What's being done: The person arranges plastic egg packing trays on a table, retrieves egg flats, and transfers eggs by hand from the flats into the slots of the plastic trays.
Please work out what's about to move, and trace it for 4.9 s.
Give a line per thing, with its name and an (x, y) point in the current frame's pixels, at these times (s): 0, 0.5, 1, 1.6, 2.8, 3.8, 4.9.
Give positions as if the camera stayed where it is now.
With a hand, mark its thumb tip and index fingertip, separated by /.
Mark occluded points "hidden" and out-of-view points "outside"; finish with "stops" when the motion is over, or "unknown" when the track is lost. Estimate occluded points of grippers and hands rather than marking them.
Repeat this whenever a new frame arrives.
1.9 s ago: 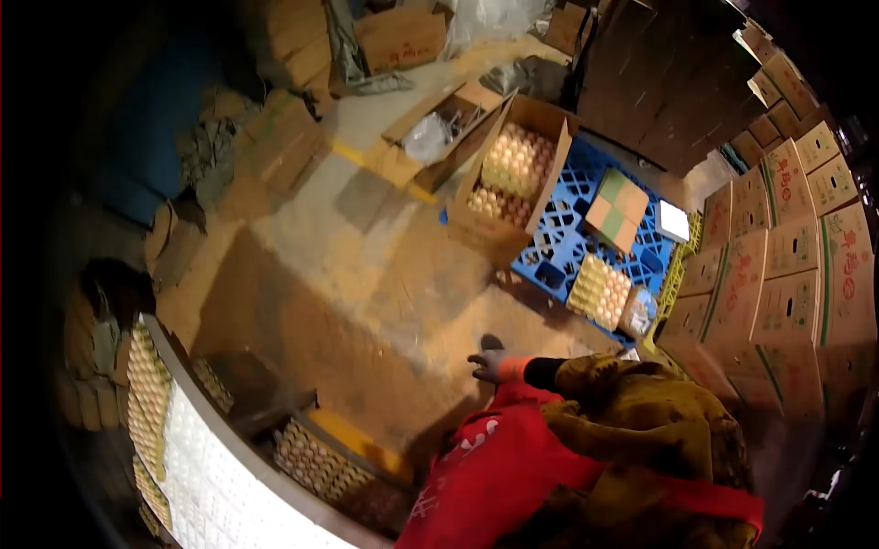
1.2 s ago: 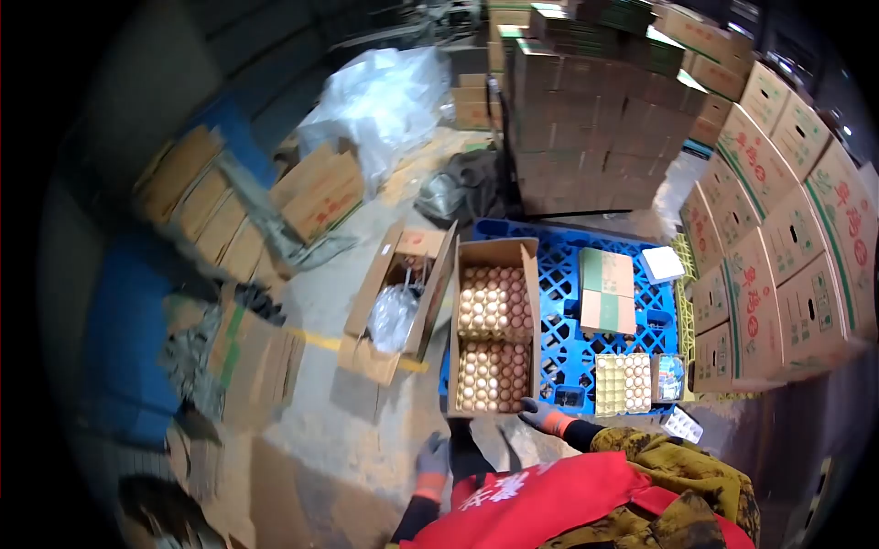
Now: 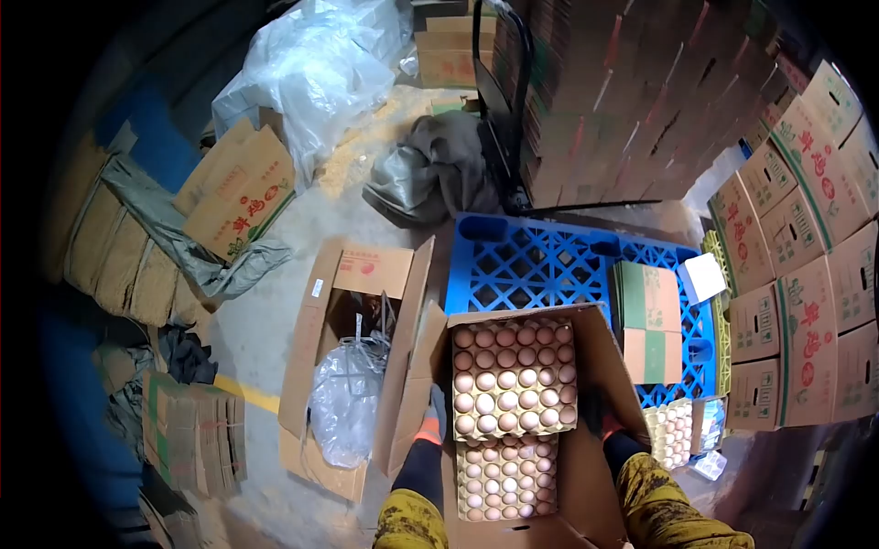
stack of full egg flats: (514, 376) (513, 379) (559, 474) outside hidden outside outside
left hand: (436, 386)/(451, 385) (460, 371)/(477, 371) (439, 482)/(467, 470) (204, 533)/(219, 529) unknown
right hand: (597, 393)/(586, 396) (580, 383)/(572, 386) (614, 457)/(607, 457) outside/(364, 546) unknown

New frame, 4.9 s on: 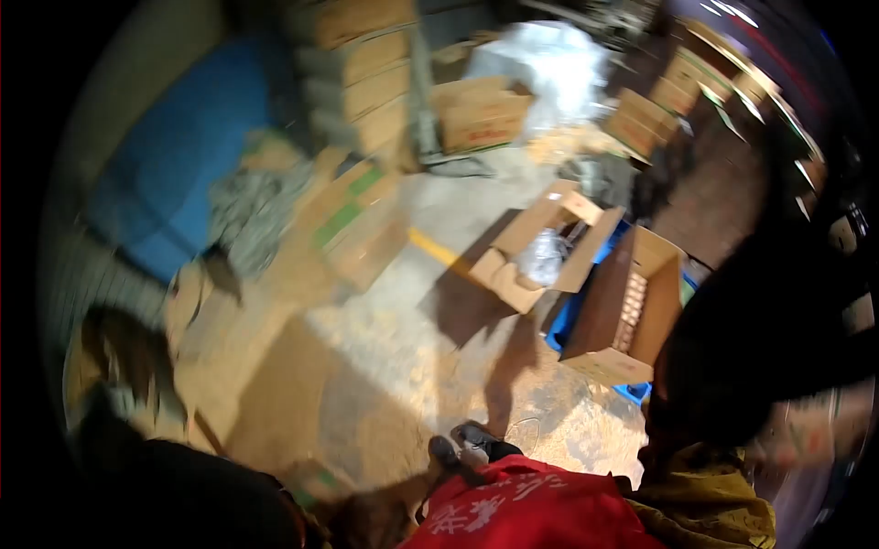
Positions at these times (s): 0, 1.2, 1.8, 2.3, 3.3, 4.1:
stack of full egg flats: hidden (598, 346) (607, 344) (652, 333) outside outside
left hand: (215, 399)/(179, 337) (581, 325)/(583, 332) (592, 322)/(593, 329) (673, 333)/(668, 343) unknown
right hand: (641, 273)/(704, 165) (629, 358)/(621, 362) (641, 347)/(633, 351) (679, 344)/(673, 344) outside outside

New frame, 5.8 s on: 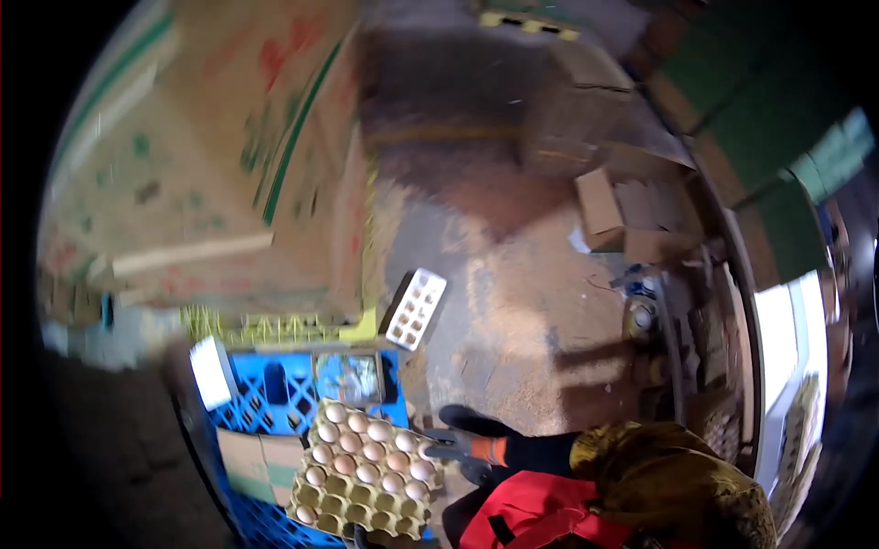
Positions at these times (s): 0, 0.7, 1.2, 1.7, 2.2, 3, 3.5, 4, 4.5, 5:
partly filled egg flat: (365, 474) hidden hidden (833, 468) (816, 441) (826, 422) stops

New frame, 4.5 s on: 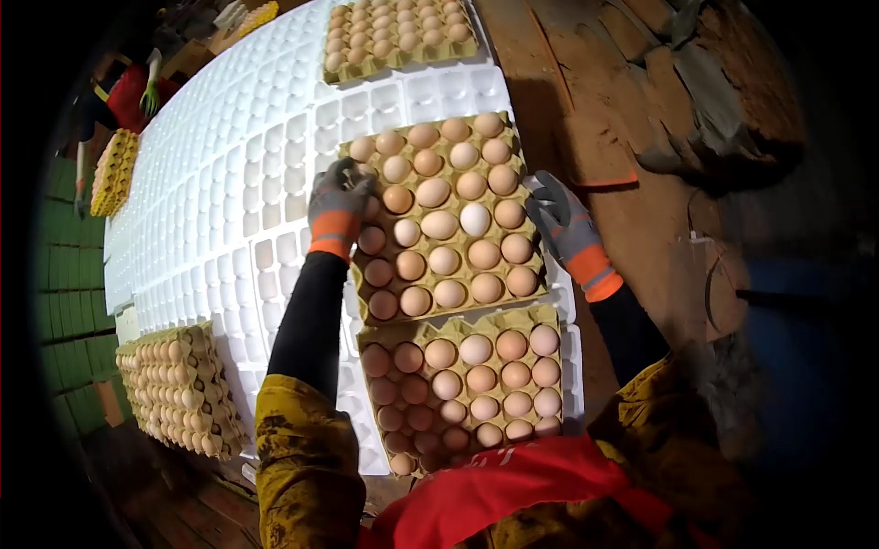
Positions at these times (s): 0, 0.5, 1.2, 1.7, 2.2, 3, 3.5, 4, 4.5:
cardboard egg flat: (442, 217) (440, 219) (451, 354) (465, 403) (460, 388) stops
handful of three eggs: hidden hidden hidden hidden (503, 485) (473, 446) (493, 429) (379, 142) (360, 157)
handful of three eggs: hidden hidden hidden hidden (540, 476) (567, 439) (563, 419) (446, 134) (465, 137)
left hand: (367, 177)/(343, 161) (367, 211)/(356, 214) (341, 404)/(335, 376) (382, 457)/(355, 436) (502, 506)/(512, 491) (490, 466)/(498, 442) (498, 458)/(500, 437) (392, 146)/(376, 134) (341, 150)/(349, 129)
right hand: (530, 207)/(539, 177) (530, 184)/(526, 178) (578, 351)/(566, 322) (578, 421)/(585, 396) (539, 502)/(539, 483) (553, 474)/(561, 450) (554, 451)/(559, 416) (431, 150)/(444, 124) (482, 114)/(473, 95)

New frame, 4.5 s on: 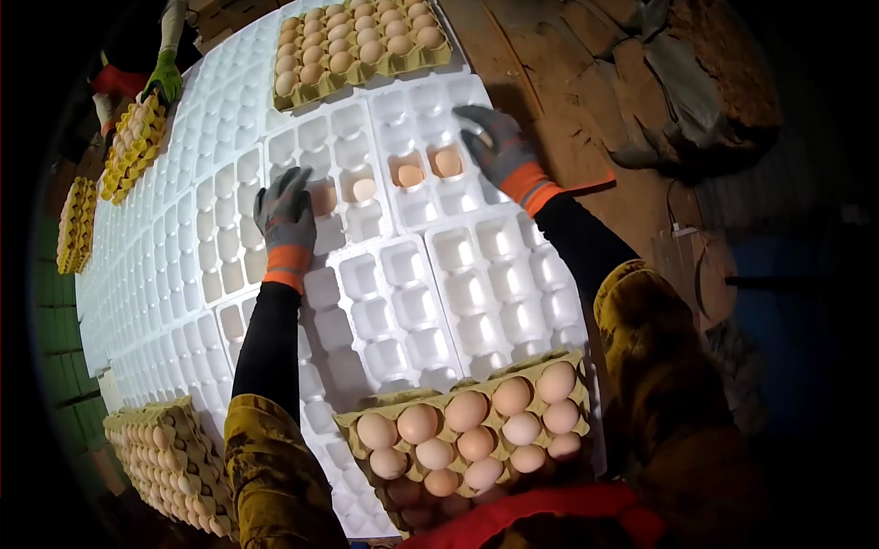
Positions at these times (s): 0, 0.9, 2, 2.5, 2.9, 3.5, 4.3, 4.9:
handful of three eggs: hidden (531, 473) (432, 332) (329, 232) stops
handful of three eggs: hidden (576, 460) (600, 292) (456, 198) stops
handful of three eggs: hidden hidden hidden hidden hidden (461, 548) (457, 533) (433, 521)
handful of three eggs: hidden hidden hidden hidden hidden (502, 535) (525, 521) (556, 481)
left hand: (301, 192)/(308, 165) (541, 501)/(550, 479) (461, 368)/(438, 327) (306, 223)/(296, 193) (288, 339)/(282, 306) outside outside/(455, 537) (455, 548)/(441, 527)
right hand: (467, 133)/(455, 110) (587, 483)/(589, 461) (583, 343)/(576, 275) (456, 173)/(442, 161) (546, 228)/(537, 185) outside/(505, 544) (523, 544)/(515, 513) (527, 519)/(525, 492)

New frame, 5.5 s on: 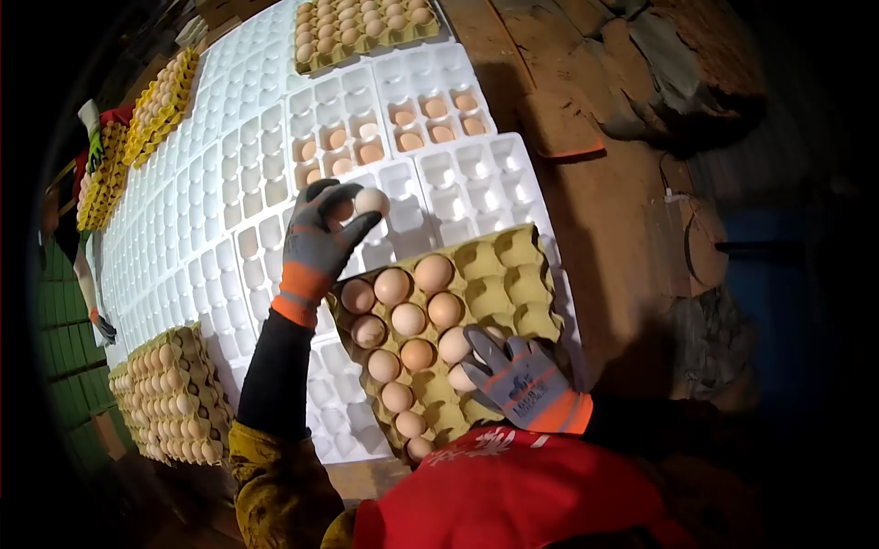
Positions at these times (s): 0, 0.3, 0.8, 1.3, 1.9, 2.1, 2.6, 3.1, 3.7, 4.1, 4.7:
handful of three eggs: (350, 206) (356, 193) (372, 187) (363, 194) stops
handful of three eggs: (477, 364) (490, 360) (454, 165) (471, 164) stops
handful of three eggs: hidden hidden hidden hidden (411, 354) (406, 337) (416, 297) (385, 275) (389, 215) (373, 225) (373, 225)
handful of three eggs: hidden hidden hidden hidden (457, 361) (487, 340) (463, 317) (439, 265) (460, 185) (481, 183) (467, 239)
left hand: (373, 219)/(355, 192) (379, 204)/(363, 182) (390, 188)/(386, 164) (339, 199)/(355, 169) (428, 392)/(421, 362) (415, 371)/(414, 350) (421, 314)/(418, 317) (385, 301)/(380, 276) (393, 225)/(395, 197) (340, 215)/(347, 189) (325, 394)/(325, 376)
right hand: (485, 390)/(476, 366) (489, 401)/(484, 358) (445, 170)/(456, 148) (486, 146)/(479, 122) (466, 374)/(450, 353) (494, 337)/(482, 309) (455, 323)/(454, 289) (444, 298)/(434, 256) (458, 192)/(452, 180) (505, 168)/(492, 147) (455, 380)/(438, 362)

